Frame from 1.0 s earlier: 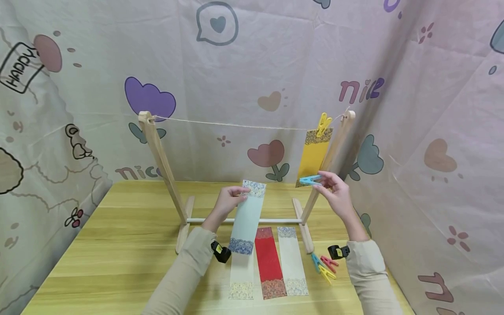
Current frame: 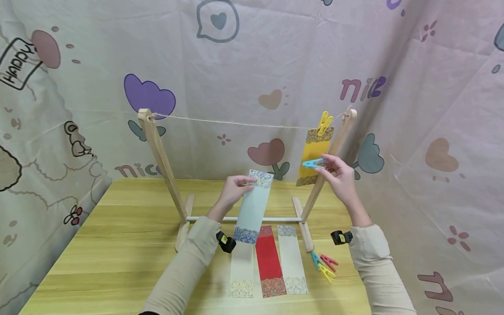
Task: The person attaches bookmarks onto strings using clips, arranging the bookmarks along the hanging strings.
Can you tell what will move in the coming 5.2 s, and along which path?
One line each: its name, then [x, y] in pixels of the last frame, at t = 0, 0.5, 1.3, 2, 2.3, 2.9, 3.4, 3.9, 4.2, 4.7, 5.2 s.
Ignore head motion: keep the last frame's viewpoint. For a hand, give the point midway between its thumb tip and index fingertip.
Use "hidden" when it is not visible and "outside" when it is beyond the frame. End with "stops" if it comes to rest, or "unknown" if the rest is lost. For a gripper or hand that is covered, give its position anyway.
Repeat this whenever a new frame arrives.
light blue bookmark: [254, 207] [258, 202] [268, 189] [274, 183] [276, 177] [279, 168] [280, 165] [283, 162] [282, 161] [278, 159] [277, 162]
blue clothespin: [313, 164] [315, 156] [318, 144] [320, 134] [317, 128] [310, 124] [304, 126] [301, 129] [300, 128] [298, 129] [296, 130]
left hand: [250, 185] [254, 178] [265, 166] [272, 160] [273, 156] [277, 148] [278, 146] [282, 143] [282, 141] [279, 141] [277, 143]
right hand: [316, 163] [318, 155] [321, 143] [323, 131] [319, 126] [314, 118] [308, 119] [305, 120] [302, 120] [299, 123] [293, 122]

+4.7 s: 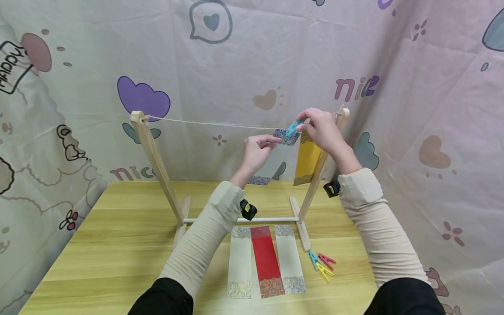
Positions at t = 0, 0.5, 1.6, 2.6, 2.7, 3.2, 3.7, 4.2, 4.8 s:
left hand: [274, 141] [272, 143] [263, 151] [251, 168] [250, 172] [247, 184] [241, 199] [237, 213] [235, 226]
right hand: [293, 122] [288, 121] [302, 129] [309, 158] [308, 164] [306, 185] [306, 204] [307, 229] [306, 248]

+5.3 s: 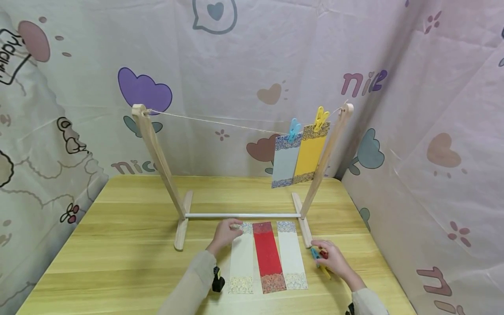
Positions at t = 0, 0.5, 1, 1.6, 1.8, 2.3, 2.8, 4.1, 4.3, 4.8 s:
cream bookmark: [242, 258] [242, 258] [242, 258] [243, 259] [243, 260] [244, 260] [243, 259] [237, 251] [237, 250] [237, 245]
blue clothespin: [315, 254] [316, 255] [316, 256] [315, 258] [315, 260] [314, 260] [314, 257] [311, 240] [310, 238] [306, 231]
left hand: [238, 230] [238, 240] [238, 243] [238, 243] [237, 242] [237, 239] [235, 236] [226, 223] [228, 223] [229, 219]
right hand: [309, 255] [309, 259] [310, 260] [308, 262] [308, 264] [307, 263] [306, 260] [310, 242] [309, 239] [305, 232]

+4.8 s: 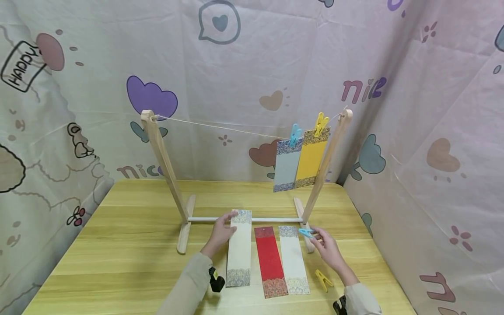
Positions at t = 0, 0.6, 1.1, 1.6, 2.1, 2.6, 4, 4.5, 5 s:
cream bookmark: [239, 248] [240, 240] [242, 236] [244, 232] [244, 227] [246, 222] [251, 210] [252, 208] [254, 203]
blue clothespin: [307, 233] [303, 226] [302, 217] [299, 210] [295, 203] [293, 197] [290, 179] [289, 172] [287, 165]
left hand: [231, 222] [233, 215] [234, 211] [235, 207] [235, 203] [237, 197] [242, 186] [244, 183] [246, 179]
right hand: [307, 235] [304, 229] [302, 220] [300, 213] [296, 205] [294, 199] [292, 181] [291, 173] [288, 166]

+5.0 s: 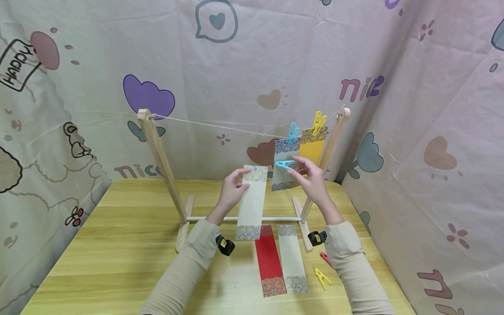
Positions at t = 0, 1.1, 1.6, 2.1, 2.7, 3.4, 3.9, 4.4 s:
cream bookmark: [252, 202] [252, 189] [251, 184] [251, 180] [251, 176] [252, 173] [251, 172] [250, 170]
blue clothespin: [285, 164] [282, 150] [282, 142] [278, 132] [277, 128] [271, 131] [267, 135] [265, 135]
left hand: [244, 178] [244, 166] [244, 162] [243, 158] [245, 156] [247, 153] stops
right hand: [287, 165] [284, 149] [284, 139] [280, 129] [281, 123] [273, 125] [268, 127] [265, 129]

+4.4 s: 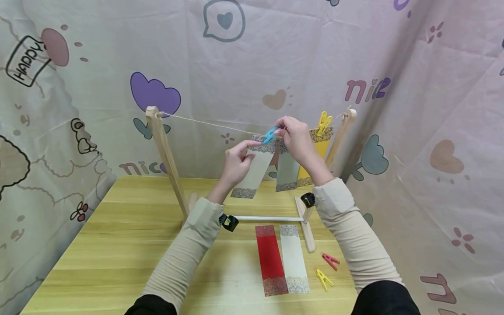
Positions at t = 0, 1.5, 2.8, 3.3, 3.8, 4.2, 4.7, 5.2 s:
left hand: [252, 149] [239, 160] [239, 189] [238, 195] [241, 201] [244, 205] [246, 211] [249, 215]
right hand: [270, 128] [288, 143] [296, 176] [301, 185] [306, 195] [310, 205] [313, 218] [315, 228]

